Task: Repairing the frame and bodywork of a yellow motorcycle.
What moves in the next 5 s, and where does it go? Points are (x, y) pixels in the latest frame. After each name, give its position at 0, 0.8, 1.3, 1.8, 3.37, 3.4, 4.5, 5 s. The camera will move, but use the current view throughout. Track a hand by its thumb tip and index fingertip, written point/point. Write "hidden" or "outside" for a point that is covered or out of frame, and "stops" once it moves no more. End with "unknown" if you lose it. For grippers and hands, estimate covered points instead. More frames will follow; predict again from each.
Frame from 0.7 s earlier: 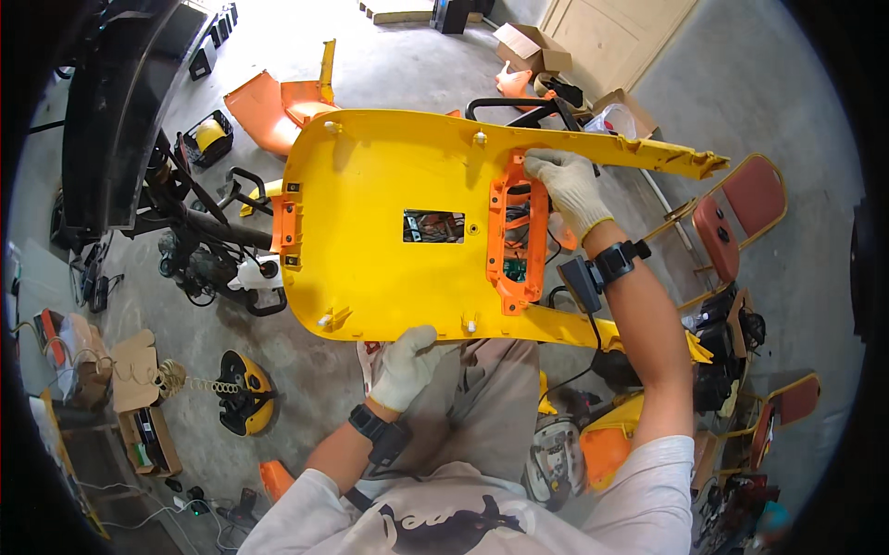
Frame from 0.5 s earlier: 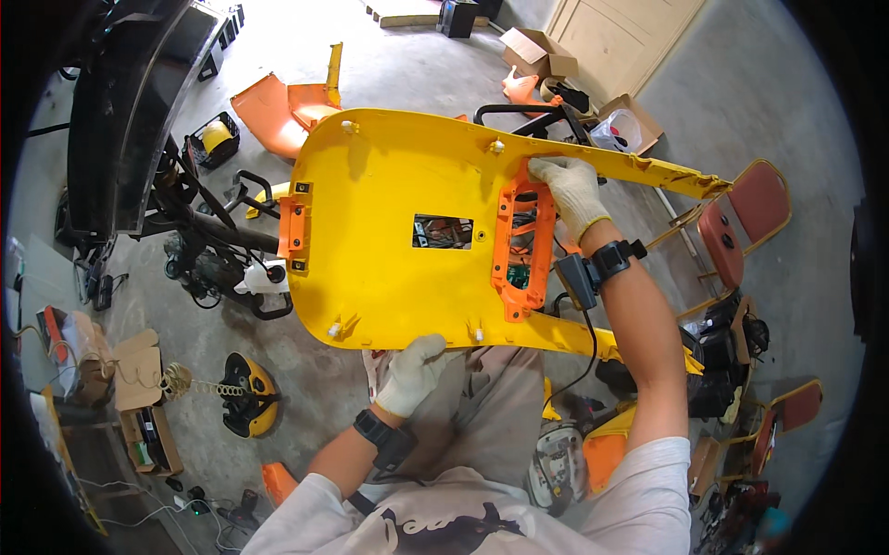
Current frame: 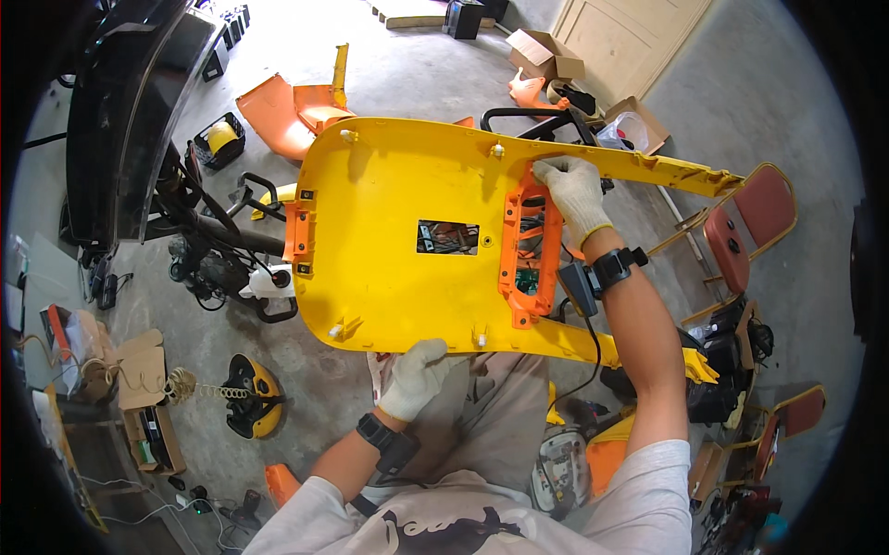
left hand: (441, 346)/(448, 316) (442, 346)/(452, 318) (440, 348)/(449, 322) (441, 351)/(452, 325) (439, 336)/(455, 314) (439, 337)/(456, 315) (452, 353)/(459, 341) (463, 362)/(465, 350)
right hand: (538, 168)/(538, 168) (539, 168)/(541, 172) (536, 166)/(540, 172) (538, 167)/(547, 167) (553, 315)/(560, 308) (551, 315)/(559, 309) (538, 331)/(547, 327) (532, 321)/(548, 326)

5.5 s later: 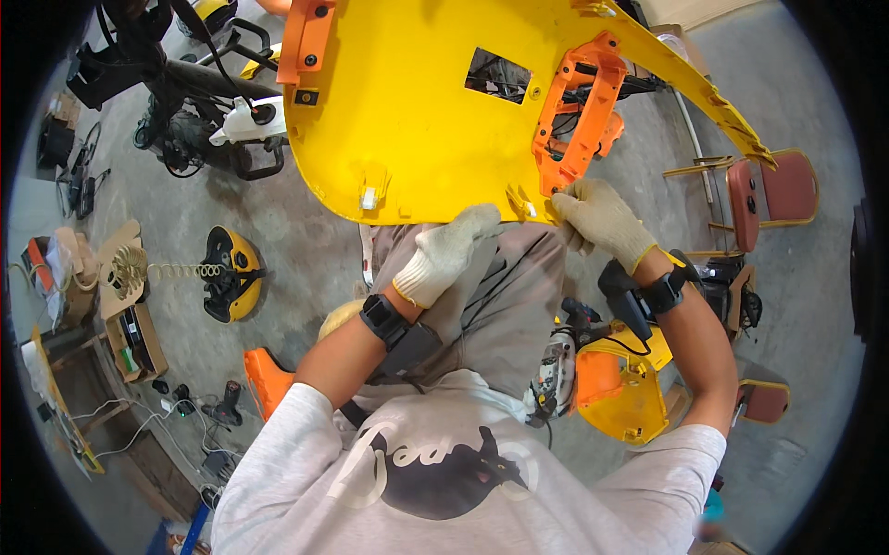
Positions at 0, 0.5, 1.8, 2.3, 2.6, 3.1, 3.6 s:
yellow motorcycle fairing panel with orange brackets: (458, 86) (457, 77) (481, 132) (485, 150) (463, 149) (408, 146) (419, 137)
left hand: (482, 229)/(486, 215) (464, 216)/(471, 204) (430, 253)/(443, 230) (459, 220)/(474, 203) (475, 216)/(488, 203) (487, 211)/(502, 206) (518, 181)/(532, 181)
right hand: (562, 203)/(565, 224) (597, 165)/(595, 171) (562, 226)/(558, 232) (563, 235)/(557, 242) (558, 230)/(551, 239) (628, 270)/(622, 258) (607, 296)/(601, 280)

